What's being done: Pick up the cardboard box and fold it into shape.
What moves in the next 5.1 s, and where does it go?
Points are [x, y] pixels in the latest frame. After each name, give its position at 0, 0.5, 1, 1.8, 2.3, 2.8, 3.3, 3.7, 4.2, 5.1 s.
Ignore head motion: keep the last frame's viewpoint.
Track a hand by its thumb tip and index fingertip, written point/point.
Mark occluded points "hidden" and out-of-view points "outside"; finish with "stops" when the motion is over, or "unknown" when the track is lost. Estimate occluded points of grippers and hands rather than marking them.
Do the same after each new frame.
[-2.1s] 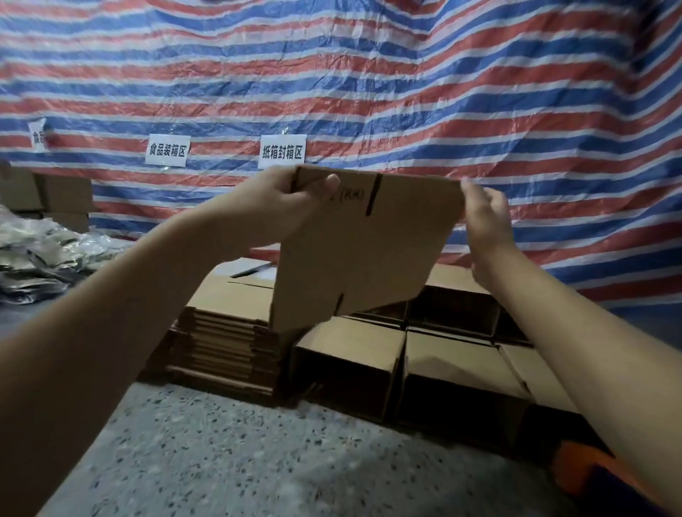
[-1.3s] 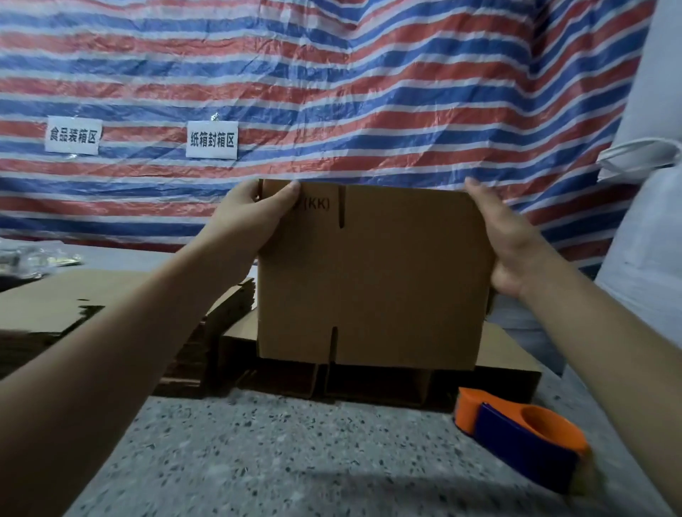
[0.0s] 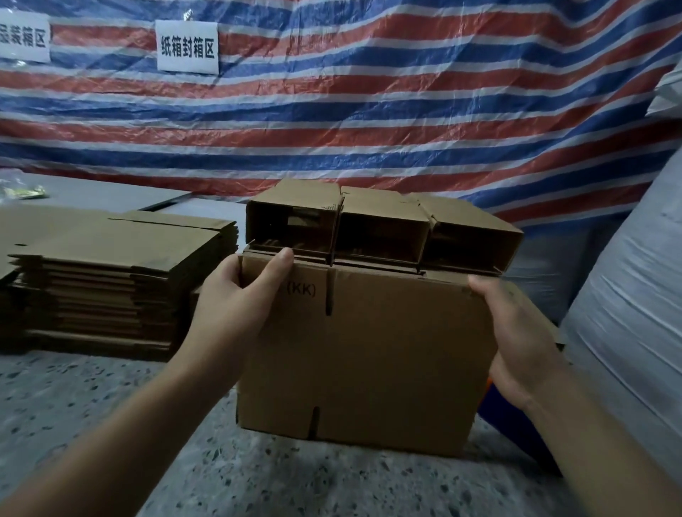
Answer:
brown cardboard box: [362, 357] [360, 350] [357, 358] [377, 376] [377, 381] [374, 384] [377, 384] [373, 382] [374, 389] [376, 398]
left hand: [286, 250]/[283, 265] [281, 247]/[278, 264] [283, 243]/[263, 259] [302, 282]/[327, 287] [304, 271]/[342, 304] [323, 294]/[339, 280] [307, 318]/[315, 325] [298, 286]/[324, 322] [307, 311]/[329, 312] [324, 318]/[327, 291]
right hand: [465, 271]/[447, 300] [462, 270]/[440, 296] [465, 267]/[434, 293] [475, 282]/[424, 313] [472, 301]/[433, 327] [488, 305]/[431, 319] [481, 307]/[433, 324] [450, 325]/[437, 333] [447, 316]/[421, 323] [440, 327]/[433, 310]

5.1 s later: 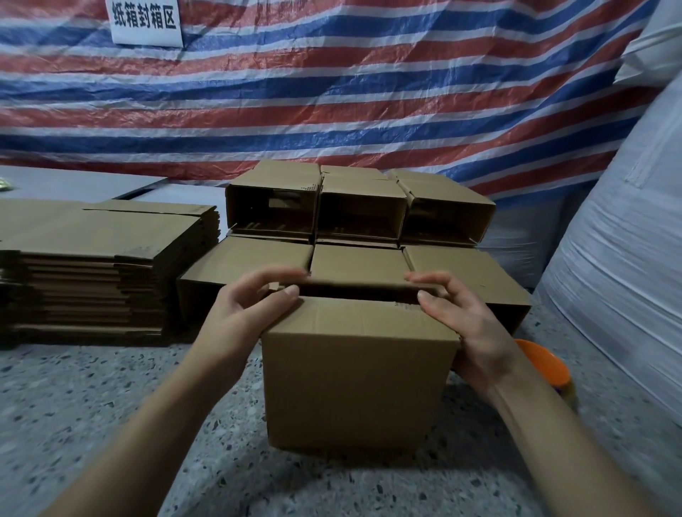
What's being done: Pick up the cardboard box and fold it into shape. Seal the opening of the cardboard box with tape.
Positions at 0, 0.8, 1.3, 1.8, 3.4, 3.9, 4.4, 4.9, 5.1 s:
orange and blue tape dispenser: [546, 369] [546, 369] [498, 359] [500, 336] [423, 256] [393, 265] [388, 267] [392, 266] [397, 264]
left hand: [306, 294]/[308, 269] [403, 340]/[397, 280] [403, 337]/[399, 282] [401, 338]/[397, 280] [265, 248]/[267, 261] [262, 292]/[267, 319] [282, 295]/[301, 331] [334, 301]/[302, 254] [333, 308]/[306, 259]
right hand: [414, 296]/[408, 281] [422, 289]/[402, 292] [462, 345]/[505, 337] [471, 320]/[490, 325] [368, 204]/[384, 232] [333, 226]/[363, 237] [327, 231]/[364, 243] [324, 232]/[366, 244] [328, 230]/[371, 241]

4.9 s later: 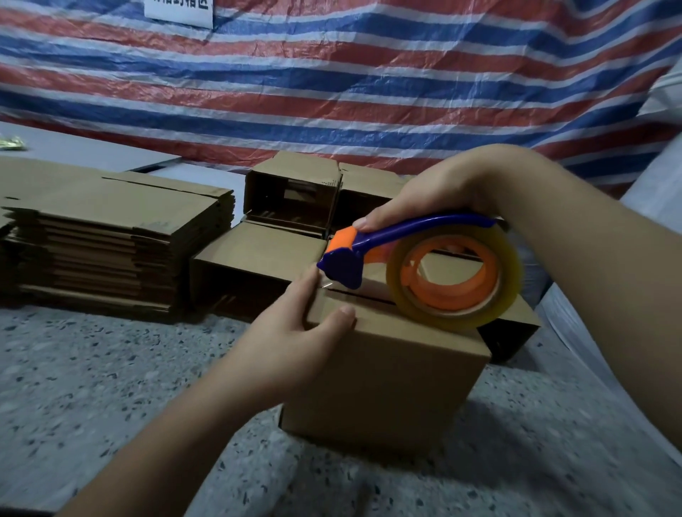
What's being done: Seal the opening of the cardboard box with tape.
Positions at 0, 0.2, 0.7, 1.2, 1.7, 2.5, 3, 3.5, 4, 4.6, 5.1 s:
brown cardboard box: [384, 362] [384, 363] [391, 365] [399, 369] [390, 361] [397, 361] [400, 362] [378, 358] [397, 373] [355, 396] [358, 306]
orange and blue tape dispenser: [432, 267] [439, 266] [519, 287] [605, 302] [605, 326] [513, 367] [550, 394] stops
left hand: [358, 297]/[327, 246] [357, 304]/[330, 251] [362, 291]/[341, 229] [427, 352]/[389, 262] [496, 369]/[459, 279] [501, 369]/[488, 292] [505, 368]/[486, 293] [501, 366]/[461, 272] [315, 311]/[296, 274] [300, 305]/[291, 348] [280, 257]/[277, 253]
right hand: [353, 226]/[390, 244] [357, 224]/[396, 241] [426, 257]/[460, 270] [500, 269]/[523, 292] [508, 288]/[520, 311] [466, 360]/[502, 357] [532, 251]/[482, 257] [480, 275]/[425, 282] [474, 377]/[456, 324] [423, 320]/[421, 355] [436, 285]/[401, 291]

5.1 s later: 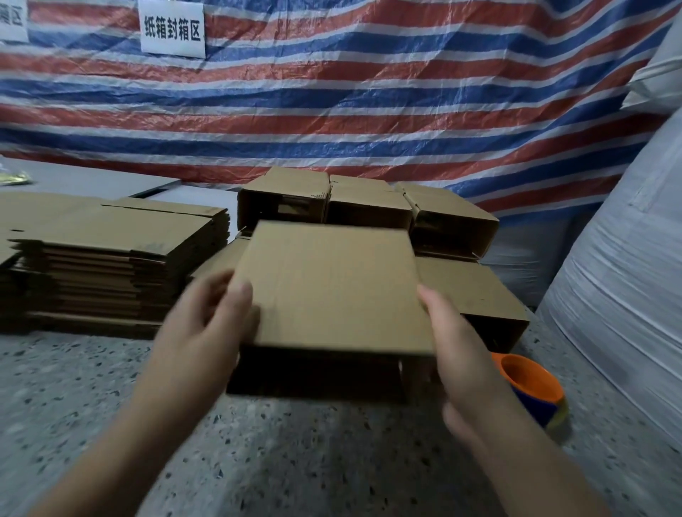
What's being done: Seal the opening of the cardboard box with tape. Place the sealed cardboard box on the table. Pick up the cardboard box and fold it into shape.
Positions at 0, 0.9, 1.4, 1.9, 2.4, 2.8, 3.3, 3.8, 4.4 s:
brown cardboard box: [330, 307] [258, 221] stops
brown cardboard box: [123, 225] [123, 225] [123, 225] [106, 231] [146, 176] [253, 78] [362, 173] [360, 312] [348, 339]
left hand: [256, 267]/[257, 265] [206, 189]/[216, 209] [190, 256]/[171, 241] [177, 264]/[161, 248] [143, 193]/[149, 170] [216, 96]/[236, 63] [254, 24]/[273, 50] [289, 218]/[278, 210] [278, 253]/[264, 249]
right hand: [411, 285]/[380, 293] [314, 203]/[311, 218] [338, 218]/[345, 230] [330, 220]/[323, 233] [336, 195]/[324, 214] [376, 77]/[361, 103] [484, 40]/[479, 81] [477, 226]/[452, 249] [452, 264]/[431, 278]

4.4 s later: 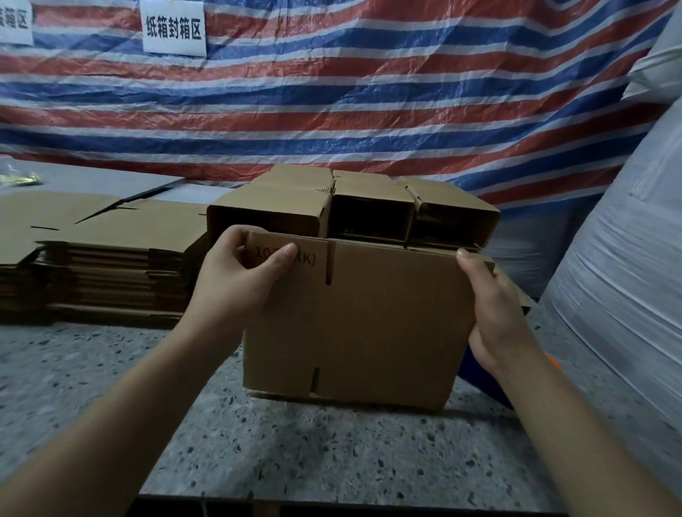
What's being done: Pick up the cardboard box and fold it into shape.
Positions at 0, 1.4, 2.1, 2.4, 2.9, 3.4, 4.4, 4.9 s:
brown cardboard box: [357, 322] [364, 330] [368, 333] [368, 332] [367, 333] [367, 334] [365, 333] [362, 338]
left hand: [290, 242]/[277, 239] [290, 247]/[302, 224] [303, 273]/[324, 294] [299, 262]/[326, 288] [304, 266]/[322, 263] [308, 280]/[316, 278] [302, 275]/[320, 276] [314, 290]/[302, 254]
right hand: [454, 251]/[434, 264] [451, 255]/[416, 251] [450, 285]/[420, 306] [455, 284]/[422, 303] [459, 284]/[423, 302] [467, 283]/[422, 294] [431, 289]/[415, 309] [423, 298]/[409, 267]

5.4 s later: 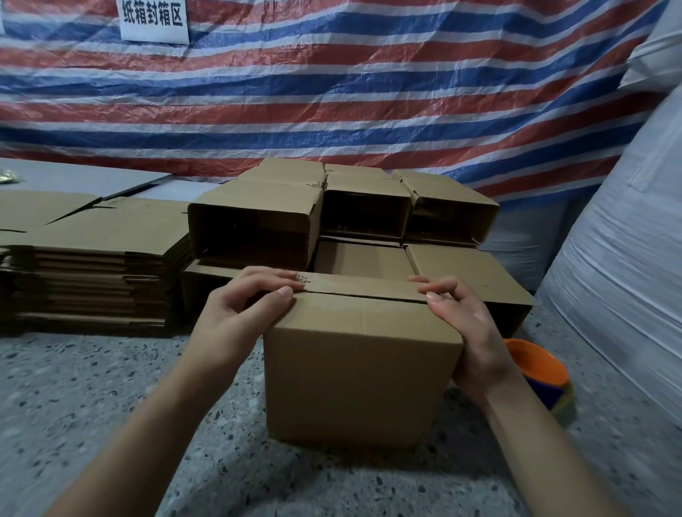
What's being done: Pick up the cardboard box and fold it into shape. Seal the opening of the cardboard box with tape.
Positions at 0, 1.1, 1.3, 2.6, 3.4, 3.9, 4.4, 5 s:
orange and blue tape dispenser: [539, 373] [492, 361] [502, 364] [403, 228] [405, 226] [402, 231] [440, 246] [404, 254]
left hand: [298, 288]/[306, 286] [411, 348]/[410, 267] [411, 348]/[408, 268] [296, 183]/[328, 216] [287, 183]/[319, 219] [311, 207]/[320, 218] [274, 232]/[284, 239] [257, 263]/[258, 281]
right hand: [420, 293]/[418, 294] [468, 357]/[509, 359] [461, 364]/[502, 375] [366, 160]/[371, 213] [361, 163]/[372, 212] [358, 166]/[371, 212] [382, 188]/[402, 233] [327, 219]/[375, 235]

